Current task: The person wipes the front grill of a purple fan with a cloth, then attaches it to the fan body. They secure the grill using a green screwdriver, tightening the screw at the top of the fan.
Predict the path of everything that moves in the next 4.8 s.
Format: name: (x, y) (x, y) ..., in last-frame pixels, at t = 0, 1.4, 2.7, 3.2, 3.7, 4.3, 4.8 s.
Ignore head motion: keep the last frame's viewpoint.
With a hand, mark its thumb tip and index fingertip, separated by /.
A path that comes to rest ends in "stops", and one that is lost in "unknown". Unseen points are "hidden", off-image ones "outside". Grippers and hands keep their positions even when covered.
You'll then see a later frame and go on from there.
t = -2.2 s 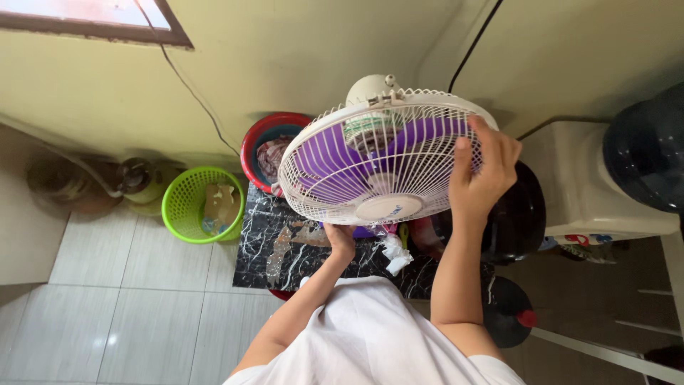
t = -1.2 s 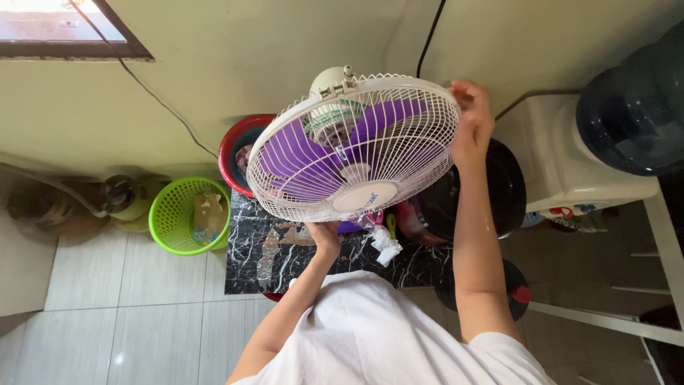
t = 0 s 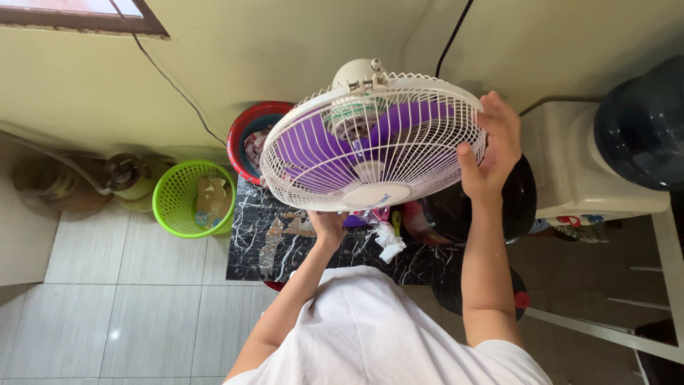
white and purple table fan: (374, 147) (374, 172) (368, 184) (374, 181) (372, 178) (373, 176) (369, 170)
left hand: (310, 200)/(328, 188) (267, 195)/(265, 175) (326, 149)/(325, 125) (321, 144)/(324, 129) (355, 124)/(361, 109) (367, 188)/(349, 105) (283, 184)/(243, 124)
right hand: (460, 143)/(476, 115) (480, 161)/(483, 126) (479, 165)/(477, 132) (481, 161)/(479, 130) (476, 157)/(472, 131) (463, 175)/(483, 125) (545, 173)/(513, 122)

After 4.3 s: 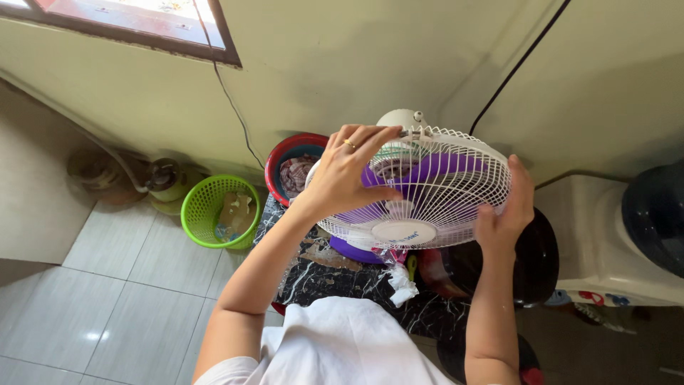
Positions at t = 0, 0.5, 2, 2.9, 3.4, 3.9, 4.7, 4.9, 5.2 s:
white and purple table fan: (409, 190) (405, 187) (405, 187) (405, 187) (405, 187) (405, 187) (395, 201) stops
green screwdriver: (411, 265) (411, 265) (411, 265) (409, 266) (414, 314) (441, 237) (488, 145) stops
left hand: (403, 200)/(400, 124) (326, 187)/(298, 133) (314, 209)/(296, 176) (360, 295)/(362, 284) (376, 285)/(382, 265) (400, 227)/(394, 219) (374, 144)/(374, 136) stops
right hand: (492, 201)/(514, 160) (569, 215)/(540, 167) (506, 257)/(491, 251) (394, 257)/(403, 265) (409, 318)/(419, 311) (465, 262)/(478, 252) (504, 153)/(517, 143) (501, 153)/(514, 142) (511, 153)/(521, 143)

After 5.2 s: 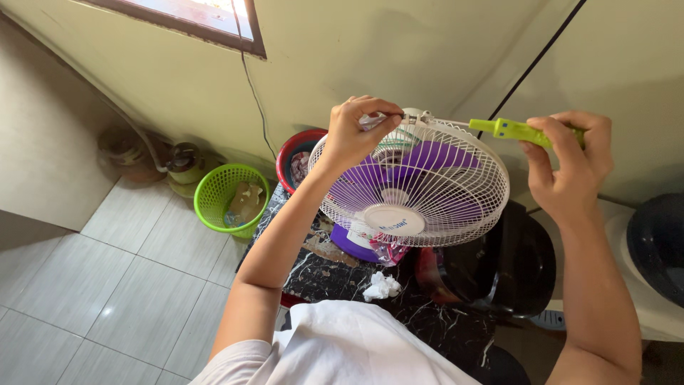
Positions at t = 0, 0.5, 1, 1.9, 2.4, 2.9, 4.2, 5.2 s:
left hand: (398, 119)/(399, 112) (400, 116)/(401, 111) (401, 120)/(402, 113) (404, 123)/(406, 118) (406, 123)/(407, 118) (403, 127)/(405, 118) stops
right hand: (524, 137)/(534, 125) (521, 140)/(533, 130) (519, 153)/(539, 132) (536, 140)/(555, 132) (553, 130)/(558, 126) (537, 145)/(554, 135) (534, 156)/(563, 135) (543, 128)/(553, 126)

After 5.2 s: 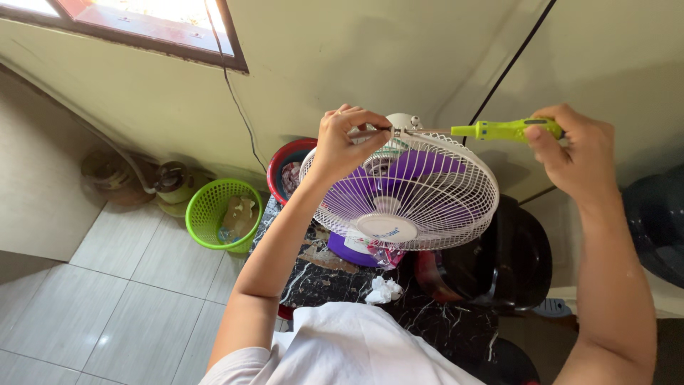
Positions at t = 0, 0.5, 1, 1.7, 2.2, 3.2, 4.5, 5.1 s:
left hand: (387, 133)/(387, 126) (388, 130)/(387, 123) (388, 130)/(386, 122) (386, 132)/(386, 123) (390, 130)/(391, 123) (394, 127)/(396, 117) (395, 116)/(391, 115) (393, 116)/(390, 114)
right hand: (522, 123)/(532, 120) (514, 142)/(534, 127) (515, 153)/(535, 134) (521, 160)/(542, 136) (531, 127)/(545, 133) (522, 134)/(543, 128) (520, 134)/(542, 111) (531, 115)/(539, 119)

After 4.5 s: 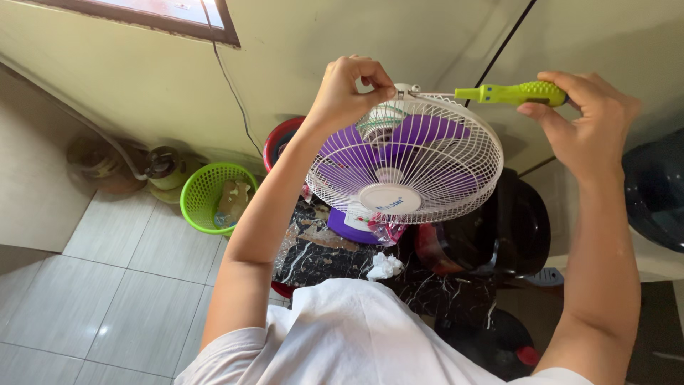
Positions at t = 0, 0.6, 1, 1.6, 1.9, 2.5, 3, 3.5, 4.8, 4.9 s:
left hand: (392, 91)/(388, 89) (391, 91)/(387, 88) (394, 90)/(388, 89) (396, 88)/(401, 83) (396, 91)/(400, 83) (395, 88)/(399, 83) (409, 131)/(407, 87) (400, 114)/(407, 89) (384, 96)/(388, 92) (384, 96)/(387, 92)
right hand: (521, 106)/(544, 81) (531, 86)/(538, 91) (544, 71)/(534, 102) (523, 114)/(542, 90) (525, 118)/(533, 101) (549, 86)/(534, 98) (522, 112)/(536, 95) (533, 95)/(531, 93) (507, 118)/(534, 103) (508, 120)/(532, 104)

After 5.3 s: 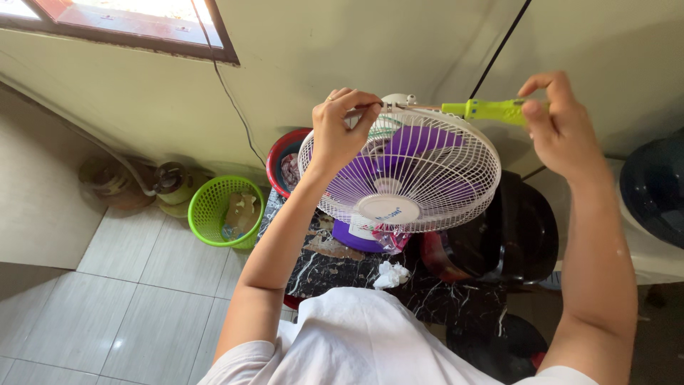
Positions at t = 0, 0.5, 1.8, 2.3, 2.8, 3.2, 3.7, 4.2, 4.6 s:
green screwdriver: (474, 109) (477, 99) (474, 110) (477, 106) (475, 118) (525, 101) (518, 151) (525, 151) (523, 156)
left hand: (376, 105)/(379, 101) (376, 105)/(380, 100) (378, 104)/(379, 102) (382, 109)/(380, 104) (381, 107)/(379, 100) (360, 141)/(343, 118) (356, 193)/(306, 161) (362, 197)/(311, 157) (351, 201)/(295, 181)
right hand: (523, 105)/(527, 99) (514, 105)/(527, 92) (522, 92)/(510, 117) (501, 110)/(520, 99) (502, 106)/(506, 140) (555, 115)/(557, 119) (518, 183)/(512, 172) (527, 187)/(516, 170) (527, 189)/(518, 173)

